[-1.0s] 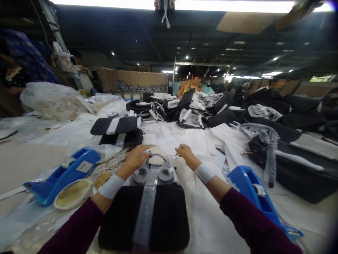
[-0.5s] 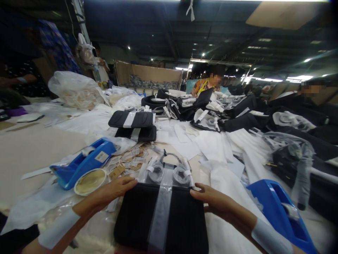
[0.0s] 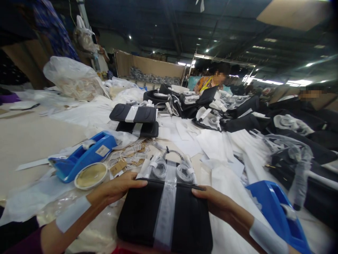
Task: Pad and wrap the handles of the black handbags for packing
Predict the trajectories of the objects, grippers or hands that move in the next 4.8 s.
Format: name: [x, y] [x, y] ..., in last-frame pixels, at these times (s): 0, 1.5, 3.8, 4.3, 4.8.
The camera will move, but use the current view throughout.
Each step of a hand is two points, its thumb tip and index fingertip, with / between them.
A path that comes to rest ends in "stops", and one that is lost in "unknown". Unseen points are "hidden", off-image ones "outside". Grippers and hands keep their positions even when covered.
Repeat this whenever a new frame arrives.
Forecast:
black handbag with wrapped handles: [165, 210] [194, 180] hidden [191, 181] [210, 183]
white foam padding strip: hidden hidden [258, 138] [223, 173] [205, 200]
left hand: [147, 183]/[150, 182] [199, 166]/[196, 172] unknown

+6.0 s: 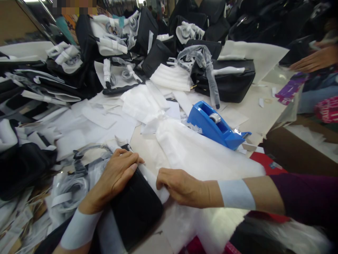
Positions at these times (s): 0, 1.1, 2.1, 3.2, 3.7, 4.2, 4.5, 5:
black handbag with wrapped handles: [119, 210] [101, 226] [129, 239] outside outside outside outside outside
left hand: [136, 165]/[143, 167] [138, 162]/[140, 163] outside outside outside outside outside outside
right hand: [170, 189]/[160, 192] [140, 173]/[139, 168] [139, 191]/[146, 161] outside outside outside outside outside

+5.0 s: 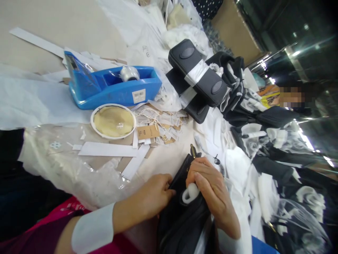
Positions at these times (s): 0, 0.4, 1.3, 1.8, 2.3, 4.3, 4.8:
black handbag with wrapped handles: [189, 220] [189, 217] [198, 227] [200, 228] [198, 230] [199, 209] hidden
left hand: [175, 194]/[171, 194] [177, 189]/[172, 193] [185, 186]/[179, 186] [195, 180]/[186, 184] [191, 181]/[187, 182] unknown
right hand: [197, 173]/[194, 192] [200, 175]/[196, 194] [212, 182]/[205, 201] [218, 185]/[210, 205] [214, 184]/[206, 204] [160, 172]/[171, 183] unknown

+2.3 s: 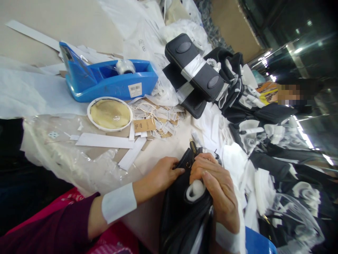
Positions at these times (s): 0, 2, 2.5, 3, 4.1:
black handbag with wrapped handles: [189, 215] [193, 199] hidden hidden [178, 227]
white foam padding strip: hidden hidden hidden [244, 103] [80, 211]
right hand: [204, 172]/[197, 191] [155, 163]/[166, 174] unknown

